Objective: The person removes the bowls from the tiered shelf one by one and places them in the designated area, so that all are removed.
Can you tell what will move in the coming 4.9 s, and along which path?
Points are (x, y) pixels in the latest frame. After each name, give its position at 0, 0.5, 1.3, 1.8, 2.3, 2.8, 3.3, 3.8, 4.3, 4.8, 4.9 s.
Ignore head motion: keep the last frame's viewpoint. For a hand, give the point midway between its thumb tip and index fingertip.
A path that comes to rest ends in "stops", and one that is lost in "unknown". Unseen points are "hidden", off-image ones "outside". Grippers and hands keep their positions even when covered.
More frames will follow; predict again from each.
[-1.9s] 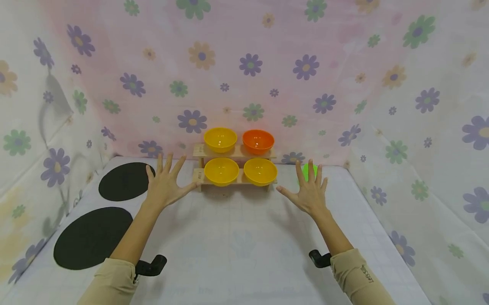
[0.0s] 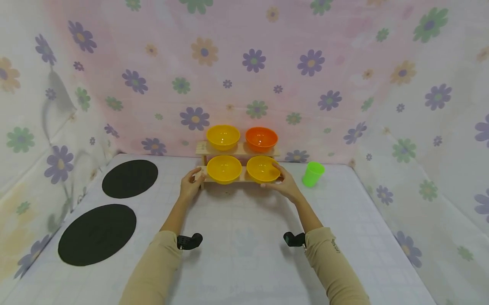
yellow bowl: (264, 169) (263, 172) (264, 183) (265, 188) (262, 193) (257, 195) (250, 197) (243, 197) (238, 200) (231, 203) (230, 203)
right hand: (272, 172) (271, 175) (274, 187) (275, 192) (271, 196) (267, 198) (259, 200) (254, 200) (248, 202) (241, 205) (240, 205)

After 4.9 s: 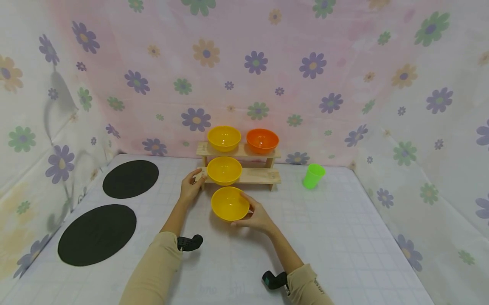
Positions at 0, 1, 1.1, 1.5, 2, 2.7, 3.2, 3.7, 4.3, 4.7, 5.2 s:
yellow bowl: (231, 204) (219, 210) (217, 211) stops
yellow bowl: (225, 171) (225, 171) (225, 171) (225, 171) (225, 171) (225, 171) (225, 171) (225, 171) (228, 172) (233, 174) (239, 175)
right hand: (241, 206) (227, 211) (226, 212) (224, 214) (223, 215) (241, 182) (235, 170) (233, 172) (237, 173) (242, 176) (248, 176)

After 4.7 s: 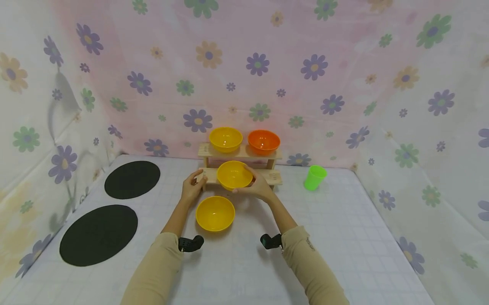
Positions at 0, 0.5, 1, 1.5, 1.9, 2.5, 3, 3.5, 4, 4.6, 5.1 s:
yellow bowl: (235, 175) (240, 176) (245, 180) (249, 184) (252, 189) (255, 195) (255, 200) (256, 205) (256, 209) (254, 212) (253, 212)
right hand: (243, 176) (249, 177) (255, 181) (259, 185) (261, 190) (264, 198) (265, 203) (265, 208) (265, 212) (263, 215) (262, 214)

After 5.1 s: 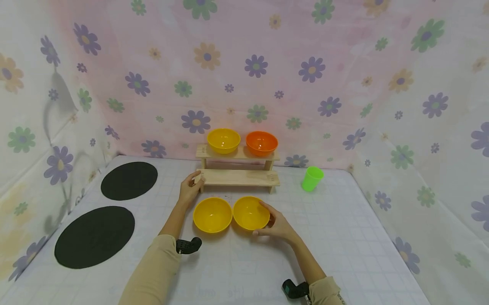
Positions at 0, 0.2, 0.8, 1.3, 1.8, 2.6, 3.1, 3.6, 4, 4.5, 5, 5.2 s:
orange bowl: (261, 143) (261, 143) (261, 143) (261, 143) (262, 144) (263, 144) (264, 146) (263, 152) (263, 155) (262, 160) (263, 167) (263, 169)
right hand: (260, 215) (263, 210) (282, 165) (277, 145) (270, 143) (272, 146) (273, 149) (274, 154) (273, 157) (272, 163) (273, 169) (274, 171)

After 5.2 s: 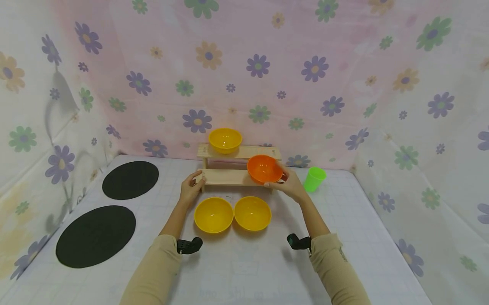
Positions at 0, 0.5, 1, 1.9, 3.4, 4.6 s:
orange bowl: (265, 169) (267, 175) (272, 179) (281, 185) (290, 201) (288, 213)
right hand: (275, 172) (277, 178) (282, 182) (291, 187) (301, 204) (299, 216)

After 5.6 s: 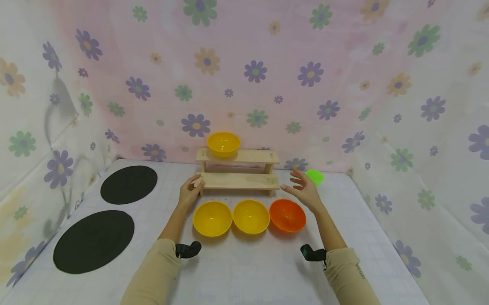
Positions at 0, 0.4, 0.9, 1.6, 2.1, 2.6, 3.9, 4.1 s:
yellow bowl: (224, 144) (224, 144) (224, 144) (222, 145) (225, 146) (230, 149) (242, 165) (245, 168)
right hand: (292, 178) (267, 158) (247, 148) (232, 145) (234, 148) (241, 151) (253, 167) (255, 170)

